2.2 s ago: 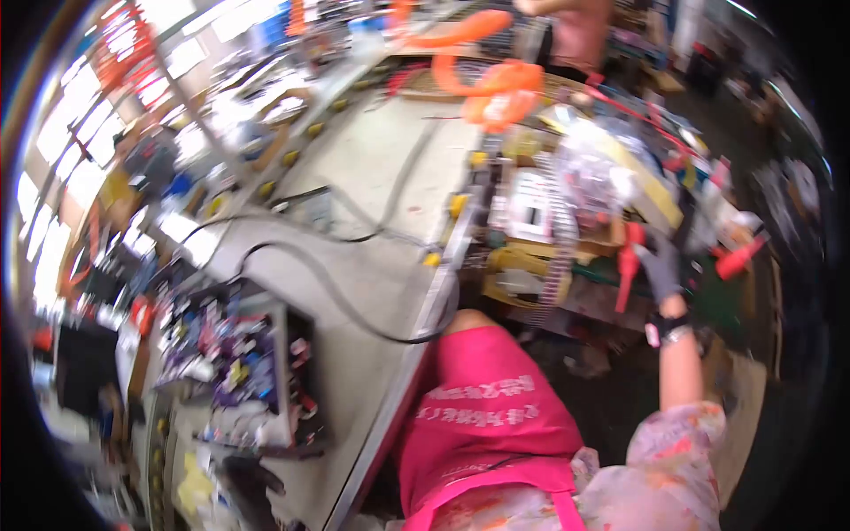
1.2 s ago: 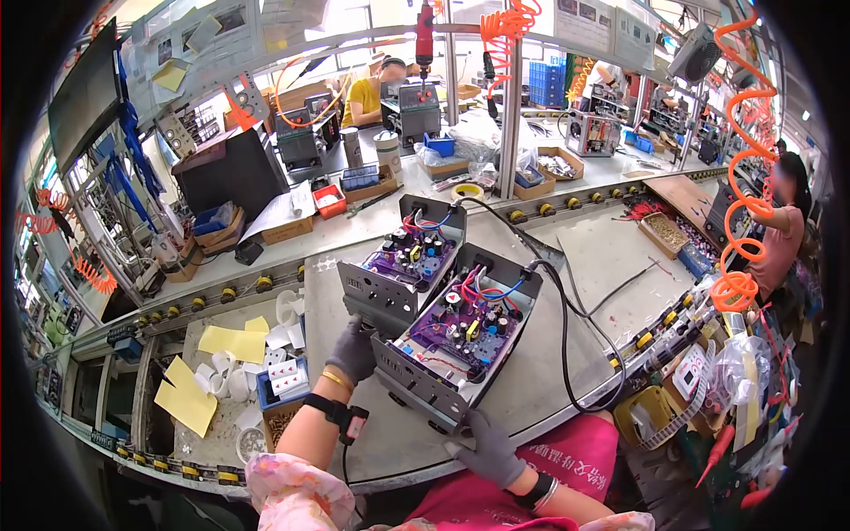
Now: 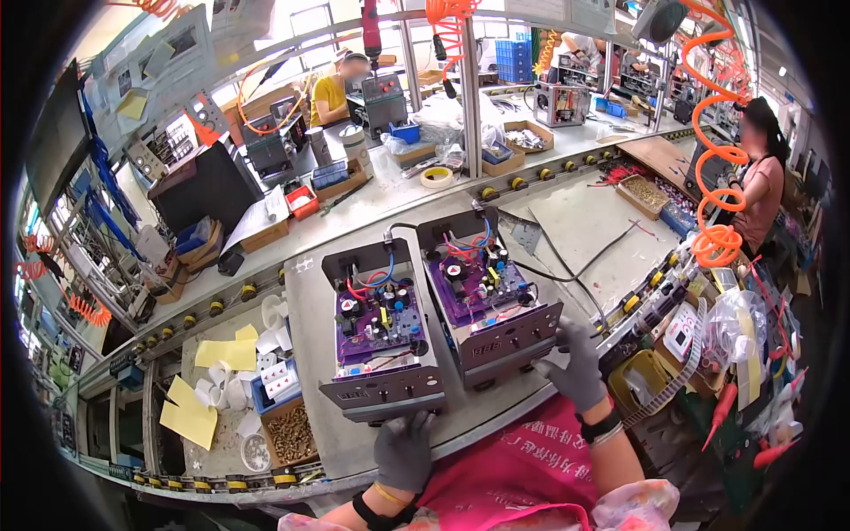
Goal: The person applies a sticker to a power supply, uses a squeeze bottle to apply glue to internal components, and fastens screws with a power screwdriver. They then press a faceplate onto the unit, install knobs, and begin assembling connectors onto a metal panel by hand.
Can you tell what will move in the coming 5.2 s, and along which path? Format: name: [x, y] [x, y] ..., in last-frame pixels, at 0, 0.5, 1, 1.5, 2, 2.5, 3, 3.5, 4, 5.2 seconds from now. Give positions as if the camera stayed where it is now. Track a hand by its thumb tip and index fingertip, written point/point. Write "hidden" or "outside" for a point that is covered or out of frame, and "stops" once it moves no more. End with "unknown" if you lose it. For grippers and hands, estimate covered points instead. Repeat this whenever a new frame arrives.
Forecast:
white and red faceplate sticker: hidden hidden hidden hidden [685, 327] [684, 330] [627, 366] [506, 415] [505, 414] [485, 435]
left hand: [393, 423]/[402, 421] [435, 456]/[440, 440] [414, 412]/[430, 397] [414, 392]/[423, 392] [403, 402]/[400, 392] [384, 409]/[395, 399] [461, 453]/[469, 432] [505, 426]/[515, 428] [498, 422]/[512, 419] [456, 413]/[478, 433]
right hand: [539, 360]/[560, 320] [537, 332]/[553, 307] [526, 342]/[540, 312] [539, 348]/[550, 319] [669, 351]/[678, 335] [680, 349]/[683, 339] [660, 380]/[655, 371] [521, 442]/[522, 417] [516, 441]/[517, 416] [507, 453]/[499, 427]

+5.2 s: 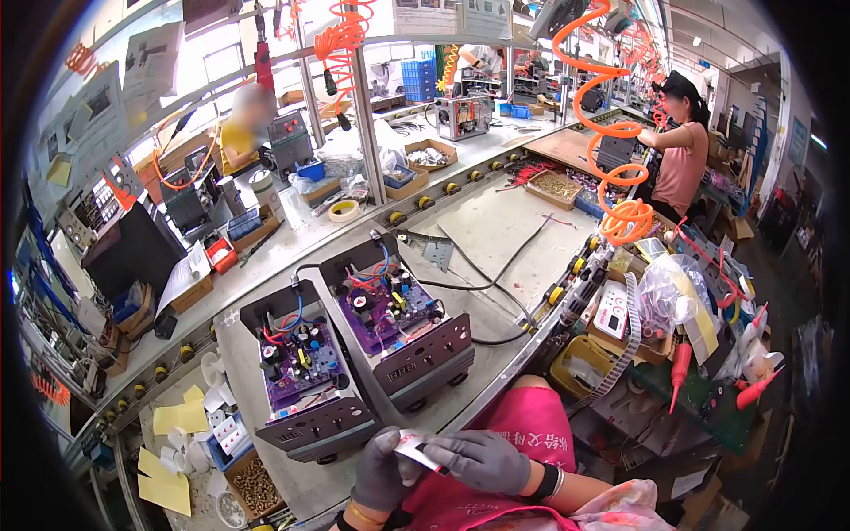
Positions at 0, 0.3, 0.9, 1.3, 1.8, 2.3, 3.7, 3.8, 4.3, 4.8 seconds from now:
white and red faceplate sticker: [420, 453] [414, 436] [414, 436] [414, 435] [459, 398] [390, 446] [318, 431] stops
white sticker backing paper: hidden hidden hidden hidden [383, 435] [401, 506] [310, 480] stops
left hand: [385, 437]/[413, 452] [419, 444]/[441, 446] [423, 448]/[443, 449] [429, 457]/[430, 450] [329, 462]/[328, 456] [398, 480]/[391, 461] [281, 451]/[289, 448] stops
right hand: [448, 465]/[429, 443] [445, 458]/[428, 430] [446, 461]/[432, 431] [443, 460]/[430, 432] [501, 391]/[488, 387] [422, 483]/[403, 469] [367, 420]/[370, 418] stops

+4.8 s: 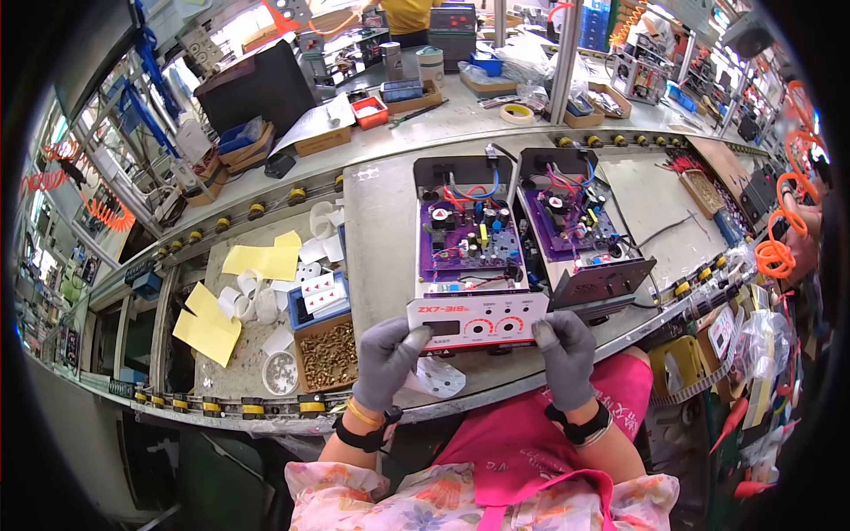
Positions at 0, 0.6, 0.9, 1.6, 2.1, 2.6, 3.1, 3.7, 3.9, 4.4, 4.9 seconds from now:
white and red faceplate sticker: hidden hidden hidden [735, 323] [724, 330] [724, 329] [600, 347] [587, 353] [583, 355] [571, 356] [608, 356]
white sticker backing paper: [437, 378] [438, 376] [427, 373] [500, 430] [539, 435] [530, 440] [586, 436] [576, 440] [574, 442] [569, 436] [480, 415]
left hand: [423, 332]/[430, 330] [421, 327]/[426, 331] [423, 324]/[414, 344] [498, 399]/[499, 388] [560, 405]/[566, 388] [554, 398]/[562, 381] [612, 367]/[609, 375] [590, 369]/[596, 376] [590, 371]/[596, 377] [580, 381]/[584, 383] [482, 361]/[500, 361]
right hand: [536, 326]/[537, 326] [535, 323]/[535, 325] [530, 318]/[540, 325] [714, 342]/[724, 338] [717, 352]/[721, 341] [742, 338]/[745, 330] [611, 389]/[615, 368] [599, 394]/[607, 366] [596, 396]/[605, 367] [592, 396]/[593, 370] [649, 353]/[640, 343]

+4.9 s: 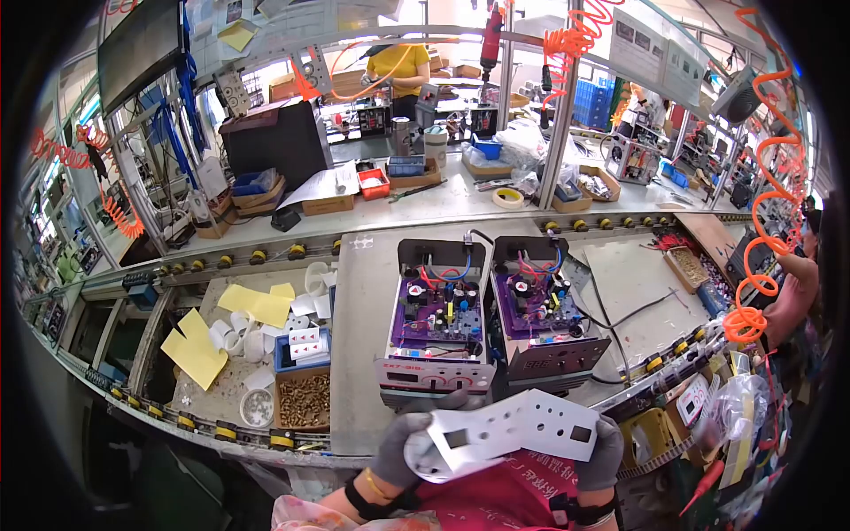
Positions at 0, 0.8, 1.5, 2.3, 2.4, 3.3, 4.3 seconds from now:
white and red faceplate sticker: [560, 425] [547, 443] [563, 364] [561, 363] stops
white sticker backing paper: [425, 461] [493, 492] hidden hidden hidden hidden hidden
white sticker backing paper: [478, 433] [503, 470] [539, 428] [539, 427] [540, 427] [539, 424] [517, 427]
left hand: [431, 415]/[448, 417] [511, 467]/[513, 459] [524, 381]/[524, 385] [523, 376]/[524, 381] [525, 376]/[525, 380] [523, 374]/[520, 379] [526, 373]/[508, 378]
right hand: [602, 423]/[594, 414] [579, 436]/[587, 408] [603, 362]/[595, 360] [600, 360]/[594, 359] [600, 360]/[594, 359] [602, 357]/[594, 358] [584, 363]/[598, 371]

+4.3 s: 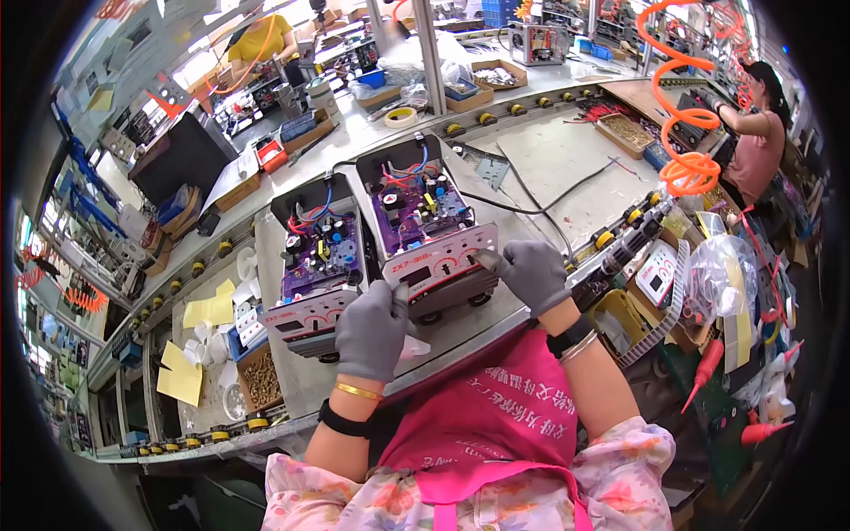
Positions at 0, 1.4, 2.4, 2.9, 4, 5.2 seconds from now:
black knob with orange cap: hidden hidden hidden hidden [429, 369] [480, 268]
left hand: [401, 289]/[386, 299] [261, 416]/[275, 408] [269, 453]/[275, 450] [297, 460]/[295, 464] [445, 392]/[448, 368] [421, 371]/[435, 359]
right hand: [479, 260]/[510, 265] [688, 298]/[689, 289] [745, 277]/[752, 265] [745, 281]/[752, 272] [418, 376]/[417, 352] [476, 278]/[473, 253]

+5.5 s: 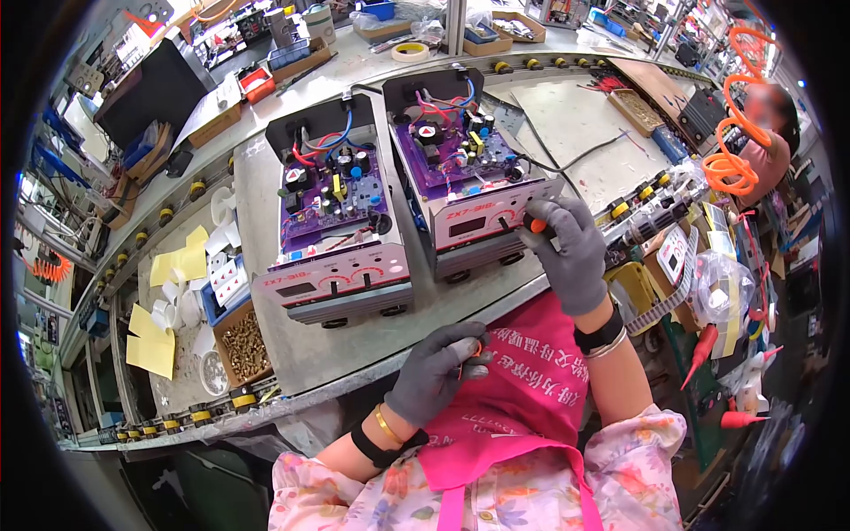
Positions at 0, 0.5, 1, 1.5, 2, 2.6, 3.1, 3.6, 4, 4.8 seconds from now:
black knob with orange cap: [475, 349] [483, 349] [475, 345] [471, 322] [516, 234] [502, 232] stops
black knob with orange cap: hidden hidden hidden [464, 345] [441, 346] [443, 354] [435, 354] [407, 379] [392, 312] [363, 296]
black knob with orange cap: hidden hidden hidden hidden [437, 365] [439, 370] [430, 372] [407, 396] [353, 375] [357, 374]
left hand: [467, 344]/[479, 328] [475, 341]/[489, 327] [484, 346]/[491, 333] [451, 321]/[464, 306] [438, 316]/[461, 328] [443, 324]/[463, 338] [416, 320]/[462, 330] [376, 335]/[437, 343] [334, 333]/[363, 324] [348, 339]/[355, 321]
right hand: [528, 235]/[534, 208] [523, 228]/[528, 214] [520, 225]/[526, 211] [496, 311]/[503, 265] [512, 255]/[515, 229] [500, 241]/[501, 219] [479, 296]/[471, 262] [423, 375]/[403, 359] [393, 311]/[383, 289] [360, 301]/[353, 283]

